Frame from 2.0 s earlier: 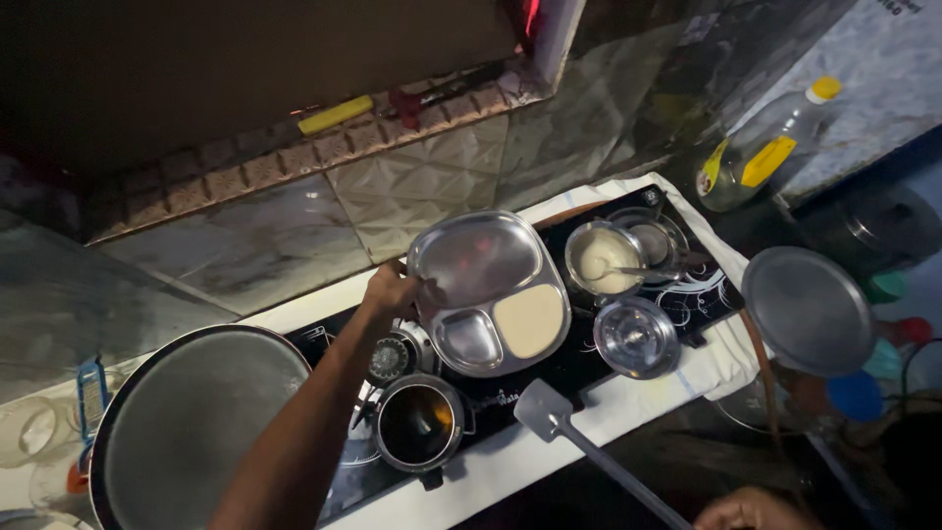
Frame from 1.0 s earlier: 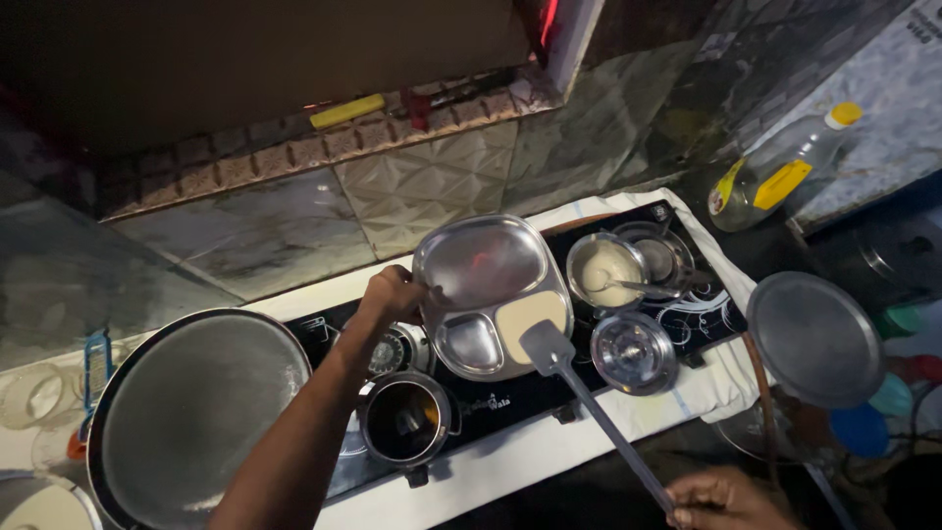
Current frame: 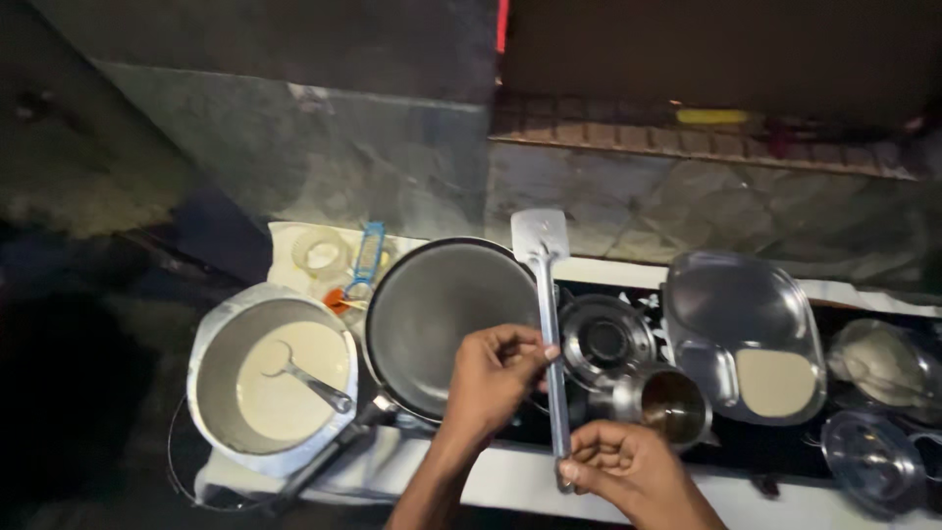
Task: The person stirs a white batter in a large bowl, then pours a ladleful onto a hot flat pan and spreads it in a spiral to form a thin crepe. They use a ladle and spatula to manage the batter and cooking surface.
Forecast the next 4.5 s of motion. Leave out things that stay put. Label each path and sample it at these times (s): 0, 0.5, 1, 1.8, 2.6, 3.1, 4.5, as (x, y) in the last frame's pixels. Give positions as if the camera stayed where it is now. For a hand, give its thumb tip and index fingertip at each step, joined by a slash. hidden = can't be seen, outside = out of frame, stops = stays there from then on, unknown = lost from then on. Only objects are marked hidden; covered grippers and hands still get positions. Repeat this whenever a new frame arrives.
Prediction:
steel spatula: (552, 350) (561, 392) (627, 396) (596, 383) (577, 355) (605, 379) (617, 386)
left hand: (555, 352)/(552, 351) (560, 393)/(561, 392) (599, 384)/(597, 379) (499, 376)/(492, 373) (450, 384)/(448, 382) (463, 388)/(459, 386) (376, 342)/(367, 292)
right hand: (572, 470)/(566, 452) (584, 405)/(580, 386) (633, 388)/(624, 387) (605, 380)/(601, 369) (587, 379)/(589, 360) (621, 406)/(624, 389) (400, 342)/(414, 296)

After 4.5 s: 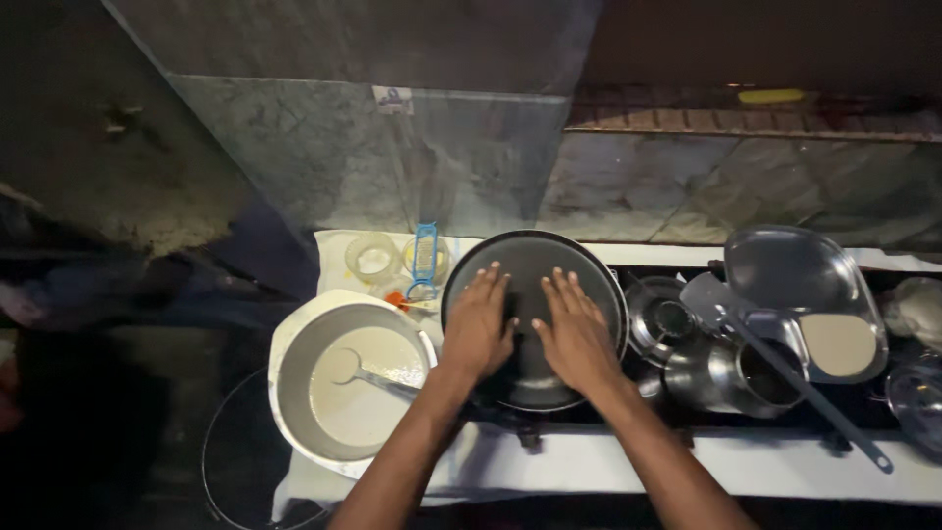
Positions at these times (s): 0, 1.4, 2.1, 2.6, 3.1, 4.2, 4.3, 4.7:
steel ladle: (377, 380) (365, 377) (387, 368) (366, 383) (396, 361) (374, 344) (391, 357) (388, 386)
left hand: (511, 322)/(503, 273) (293, 388)/(292, 373) stops
right hand: (536, 323)/(549, 278) (391, 374)/(396, 367) (403, 374)/(407, 364) (386, 376)/(390, 372) (412, 367)/(412, 360) (394, 357)/(392, 353) (404, 370)/(406, 363) (398, 387)/(400, 379)

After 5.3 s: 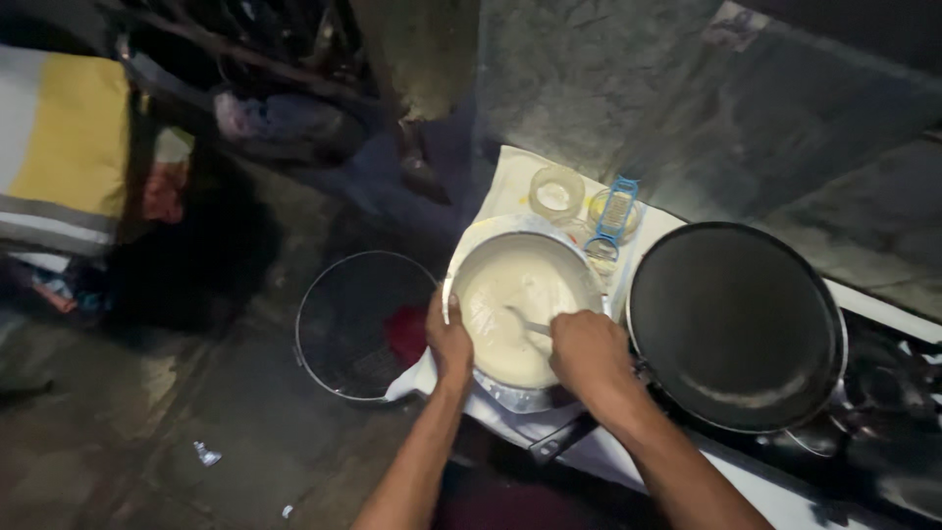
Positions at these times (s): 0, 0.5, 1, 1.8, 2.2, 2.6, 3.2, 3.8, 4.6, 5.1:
steel ladle: (536, 327) (554, 314) (509, 322) (572, 332) (558, 308) (558, 317) (577, 339) (577, 339) (570, 337) (566, 336)
right hand: (564, 339)/(554, 332) (588, 325)/(581, 319) (553, 329)/(526, 321) (591, 348)/(593, 343) (572, 338)/(571, 334) (579, 335)/(577, 332) (710, 432)/(714, 440) (663, 446)/(667, 478) (634, 377)/(637, 368) (606, 369)/(602, 355)

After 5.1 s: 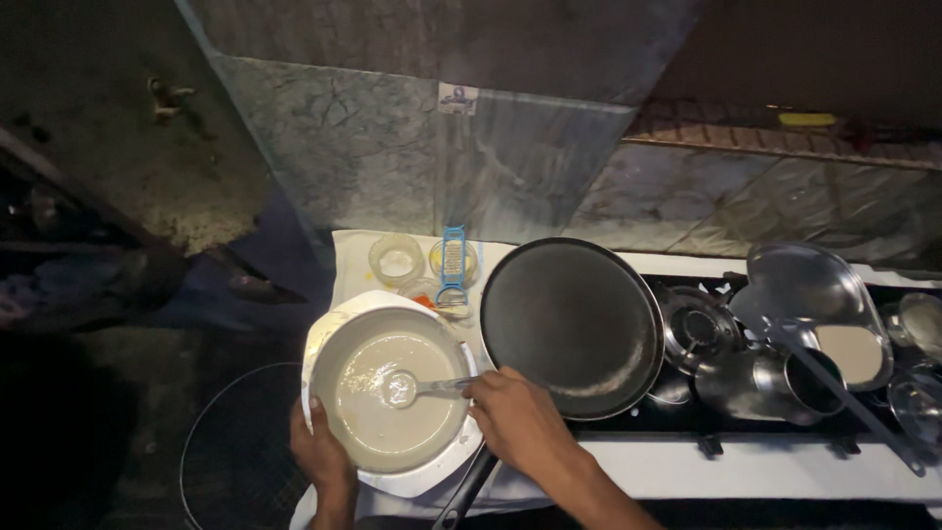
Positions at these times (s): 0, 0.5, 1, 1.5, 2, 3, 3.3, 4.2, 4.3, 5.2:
steel ladle: (446, 386) (436, 385) (433, 378) (388, 357) (404, 395) (429, 338) (396, 377) (397, 399) (402, 402) (399, 346)
left hand: (312, 399)/(313, 388) (314, 396)/(315, 386) (309, 396)/(315, 385) (304, 396)/(314, 381) (303, 396)/(315, 379) (301, 395)/(313, 378) stops
right hand: (472, 412)/(466, 399) (450, 391)/(441, 387) (454, 393)/(449, 387) (404, 360)/(395, 359) (425, 393)/(416, 391) (432, 354)/(437, 350) (408, 383)/(399, 378) (406, 405)/(396, 398) (413, 402)/(400, 398) (417, 360)/(405, 349)

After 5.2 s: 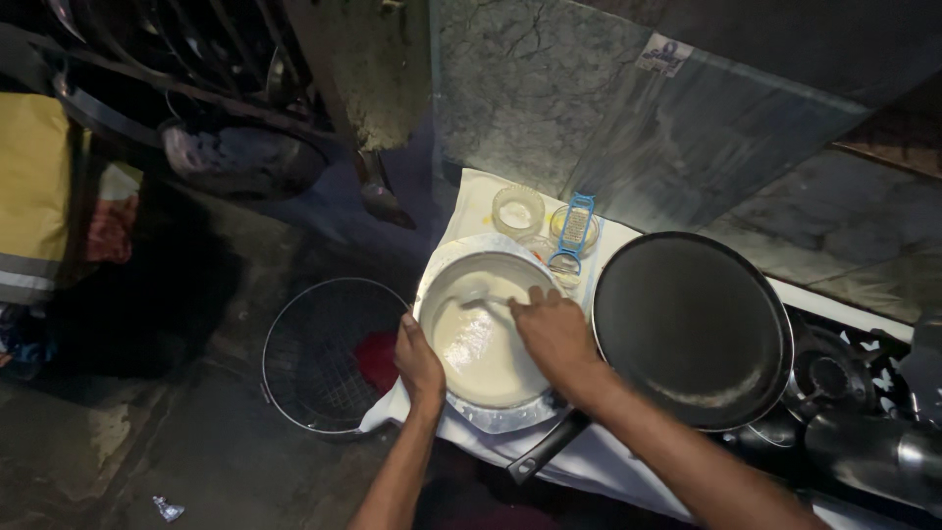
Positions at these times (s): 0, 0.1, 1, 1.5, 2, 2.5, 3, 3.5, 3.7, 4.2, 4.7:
steel ladle: (502, 302) (528, 302) (529, 327) (507, 334) (505, 358) (498, 347) (518, 338) (521, 334) (489, 341) (496, 328) (532, 317)
right hand: (531, 320)/(520, 307) (550, 325)/(544, 317) (544, 348)/(539, 344) (533, 350)/(528, 348) (537, 367)/(526, 363) (524, 357)/(514, 351) (544, 359)/(535, 352) (538, 351)/(535, 351) (518, 359)/(510, 355) (524, 347)/(515, 344) (549, 331)/(549, 331)

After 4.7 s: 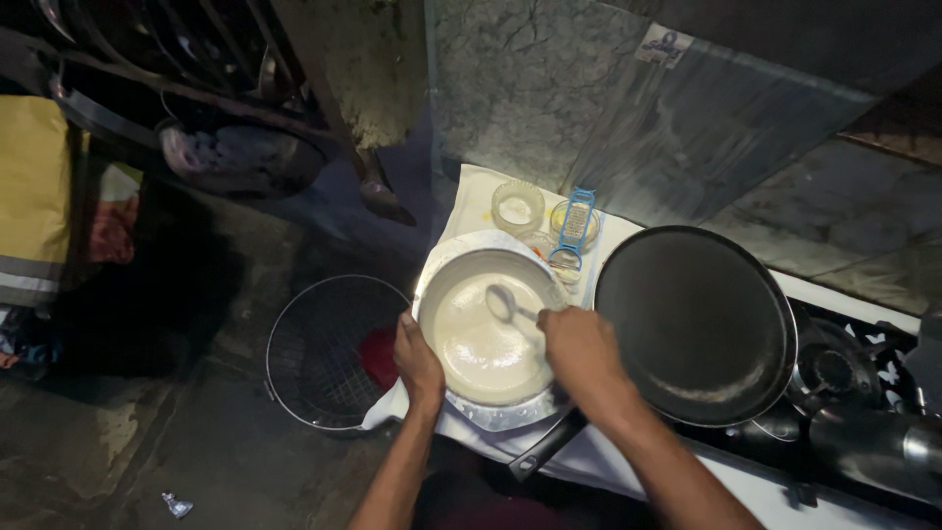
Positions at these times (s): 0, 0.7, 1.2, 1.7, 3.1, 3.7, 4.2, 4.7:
steel ladle: (530, 315) (478, 336) (552, 301) (540, 369) (540, 325) (483, 352) (530, 314) (543, 308)
right hand: (547, 329)/(547, 329) (505, 339)/(490, 333) (576, 317)/(564, 305) (555, 371)/(558, 370) (562, 352)/(553, 333) (513, 364)/(512, 364) (565, 351)/(565, 334) (586, 352)/(583, 331)

